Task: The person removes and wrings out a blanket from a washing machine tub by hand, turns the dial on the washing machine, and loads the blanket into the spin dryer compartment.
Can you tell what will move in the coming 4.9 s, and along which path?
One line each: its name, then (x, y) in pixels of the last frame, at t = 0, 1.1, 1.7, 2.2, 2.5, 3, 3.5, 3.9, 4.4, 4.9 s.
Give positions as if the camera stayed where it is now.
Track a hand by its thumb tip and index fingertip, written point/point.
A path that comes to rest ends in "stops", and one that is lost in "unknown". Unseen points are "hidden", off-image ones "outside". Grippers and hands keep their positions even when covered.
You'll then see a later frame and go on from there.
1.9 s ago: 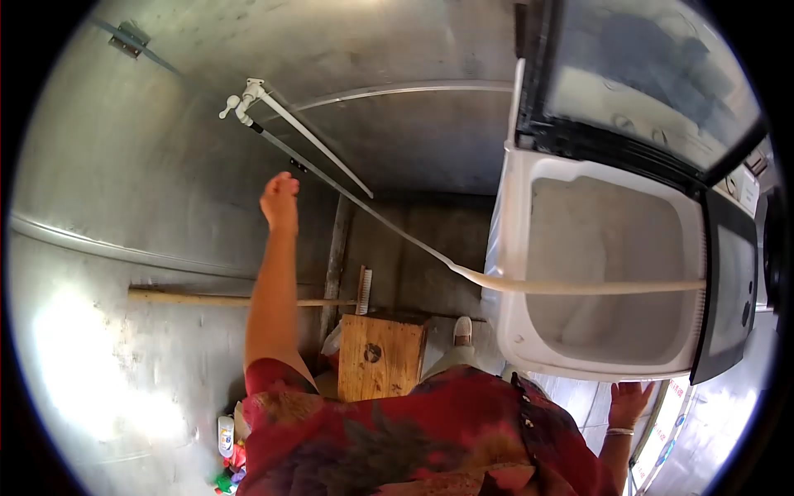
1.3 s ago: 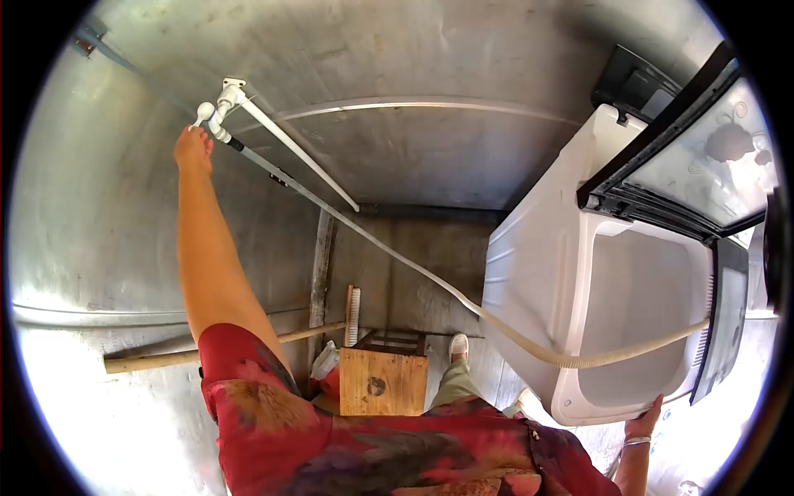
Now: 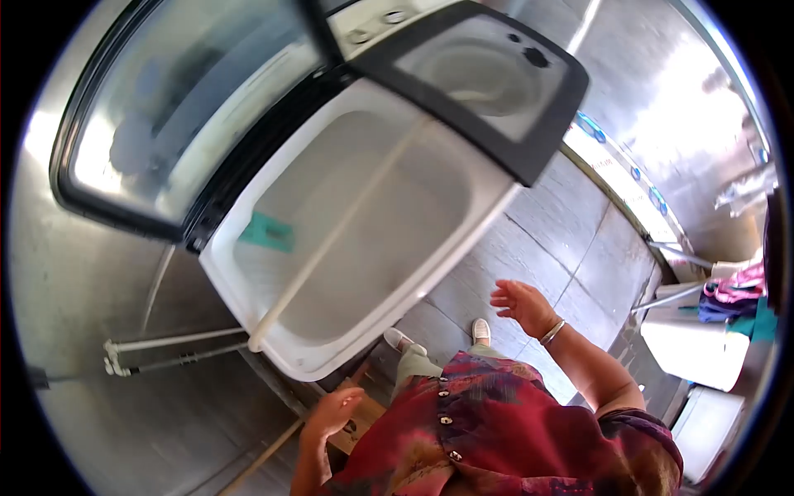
left hand: (358, 396)/(359, 388) (392, 283)/(389, 278) (388, 283)/(387, 275) (418, 249)/(417, 242) (441, 213)/(437, 211) (438, 210)/(432, 212) (440, 208)/(431, 214) (433, 211)/(426, 220) (427, 212)/(424, 224) (423, 213)/(417, 224)
right hand: (513, 282)/(499, 287) (616, 343)/(611, 344) (620, 265)/(616, 265) (624, 252)/(620, 253) (637, 230)/(633, 232) (636, 242)/(633, 243) (630, 247)/(627, 249) (635, 255)/(631, 257) (640, 241)/(636, 243) (636, 231)/(633, 233)

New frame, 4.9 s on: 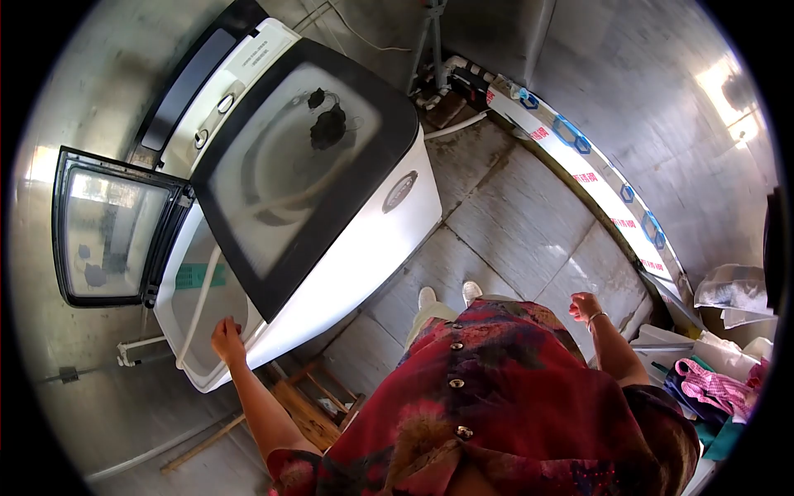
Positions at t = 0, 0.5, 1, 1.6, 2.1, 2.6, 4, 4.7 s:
left hand: (228, 317)/(232, 319) (228, 319)/(232, 320) (227, 319)/(232, 319) (227, 319)/(231, 320) (227, 318)/(231, 318) (226, 318)/(232, 319) (219, 329)/(222, 332) (218, 329)/(219, 329)
right hand: (573, 298)/(570, 298) (570, 289)/(567, 289) (565, 287)/(562, 286) (556, 284)/(554, 286) (552, 284)/(550, 287) (554, 286)/(551, 289) (276, 256)/(287, 257) (219, 107)/(224, 99)

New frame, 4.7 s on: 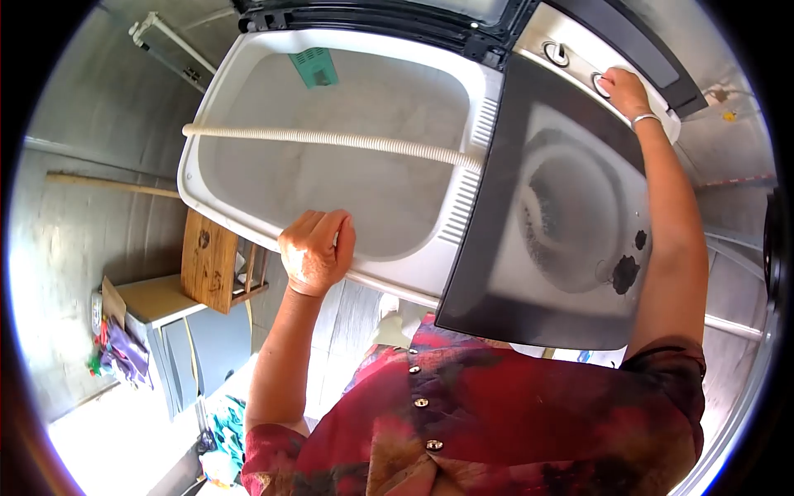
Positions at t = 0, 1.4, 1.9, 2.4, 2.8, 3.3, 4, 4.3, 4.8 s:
left hand: (342, 220)/(343, 222) (339, 222)/(340, 223) (337, 222)/(341, 221) (338, 221)/(341, 222) (342, 226)/(340, 228) (296, 342)/(295, 338) (266, 368)/(269, 361) (270, 362)/(274, 360) (273, 365)/(275, 358)
right hand: (600, 79)/(607, 83) (603, 74)/(606, 75) (604, 76)/(606, 75) (607, 74)/(611, 77) (623, 85)/(630, 89) (443, 416)/(445, 421) (413, 405)/(412, 401) (436, 429)/(433, 432) (421, 421)/(419, 418)

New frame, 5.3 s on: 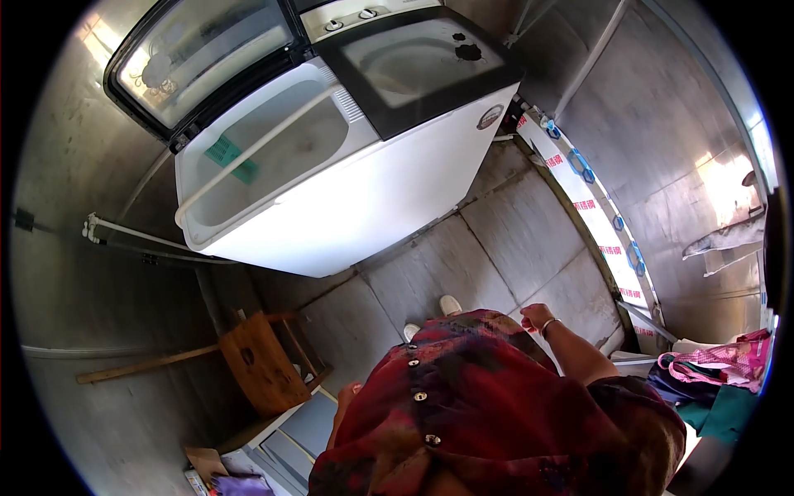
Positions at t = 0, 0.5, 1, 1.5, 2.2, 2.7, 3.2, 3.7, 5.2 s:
left hand: (362, 386)/(359, 383) (361, 377)/(360, 372) (360, 382)/(358, 378) (359, 381)/(356, 376) (362, 385)/(359, 380) (360, 387)/(358, 383) (359, 385)/(357, 381) (357, 385)/(356, 380) (356, 320)/(353, 319)
right hand: (520, 310)/(520, 315) (517, 310)/(518, 315) (515, 307)/(515, 312) (514, 308)/(513, 313) (509, 306)/(509, 311) (503, 305)/(503, 309) unknown

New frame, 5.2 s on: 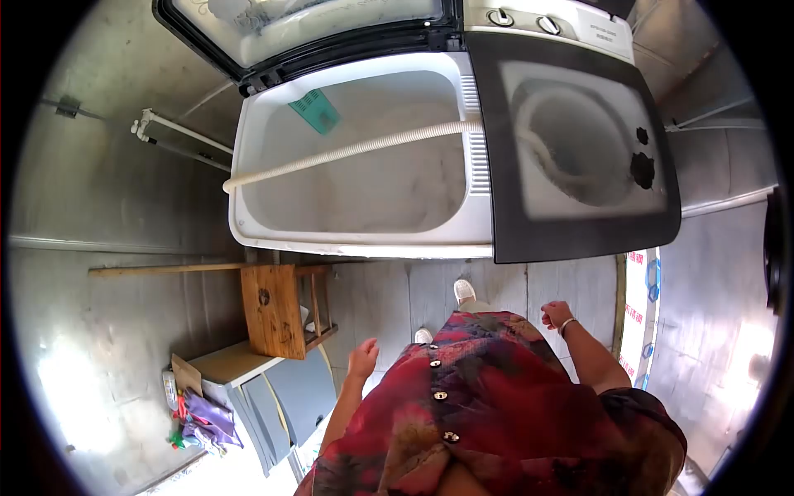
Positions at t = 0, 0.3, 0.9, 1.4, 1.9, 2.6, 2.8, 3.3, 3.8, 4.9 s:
translucent wash tub lid with black frame: (310, 17) (310, 17) (310, 17) (310, 17) (305, 2) (353, 129) (354, 134) (352, 144) (373, 121) outside
left hand: (376, 347)/(374, 341) (372, 351)/(369, 346) (356, 337)/(353, 332) (362, 374)/(360, 370) (258, 294)/(260, 288) (247, 171)/(222, 122) (251, 176)/(226, 129) (245, 168)/(222, 124) (207, 103)/(196, 69) unknown
right hand: (543, 306)/(541, 310) (532, 293)/(532, 297) (528, 77)/(528, 80) outside outside (533, 24)/(534, 22) (512, 13)/(523, 17) (502, 17)/(504, 13) (516, 14)/outside (512, 398)/(514, 395)

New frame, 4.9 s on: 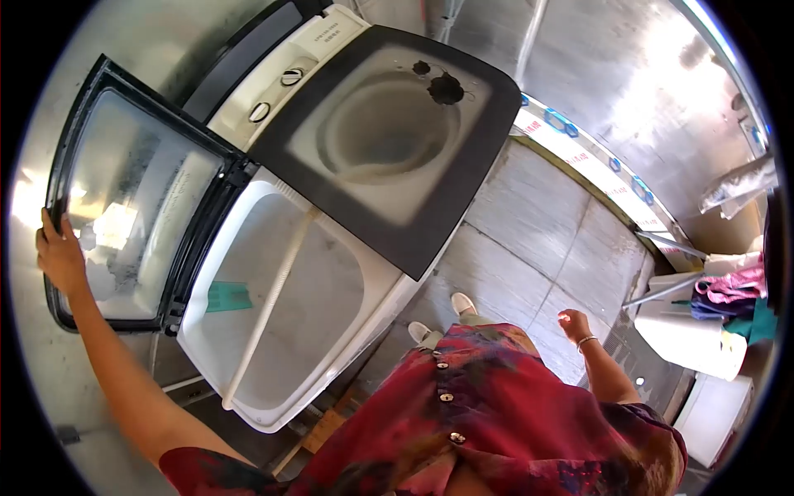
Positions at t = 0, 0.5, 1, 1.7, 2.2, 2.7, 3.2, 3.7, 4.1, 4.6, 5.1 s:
left hand: (60, 216)/(44, 207) (264, 277)/(257, 257) (337, 331)/(334, 326) (338, 331)/(334, 326) (347, 343)/(345, 341) (385, 375)/(383, 370) (426, 410)/(426, 412) (472, 365)/(468, 362) (462, 387)/(458, 385) (470, 389)/(466, 387) (445, 364)/(441, 362)
right hand: (561, 320)/(560, 317) (553, 272)/(550, 271) (548, 269)/(545, 270) (561, 290)/(558, 291) (562, 334)/(559, 335) (572, 366)/(570, 367) (594, 332)/(590, 332) (610, 315)/(607, 315) (610, 311)/(608, 311) (609, 308)/(607, 309) (610, 350)/(607, 354)

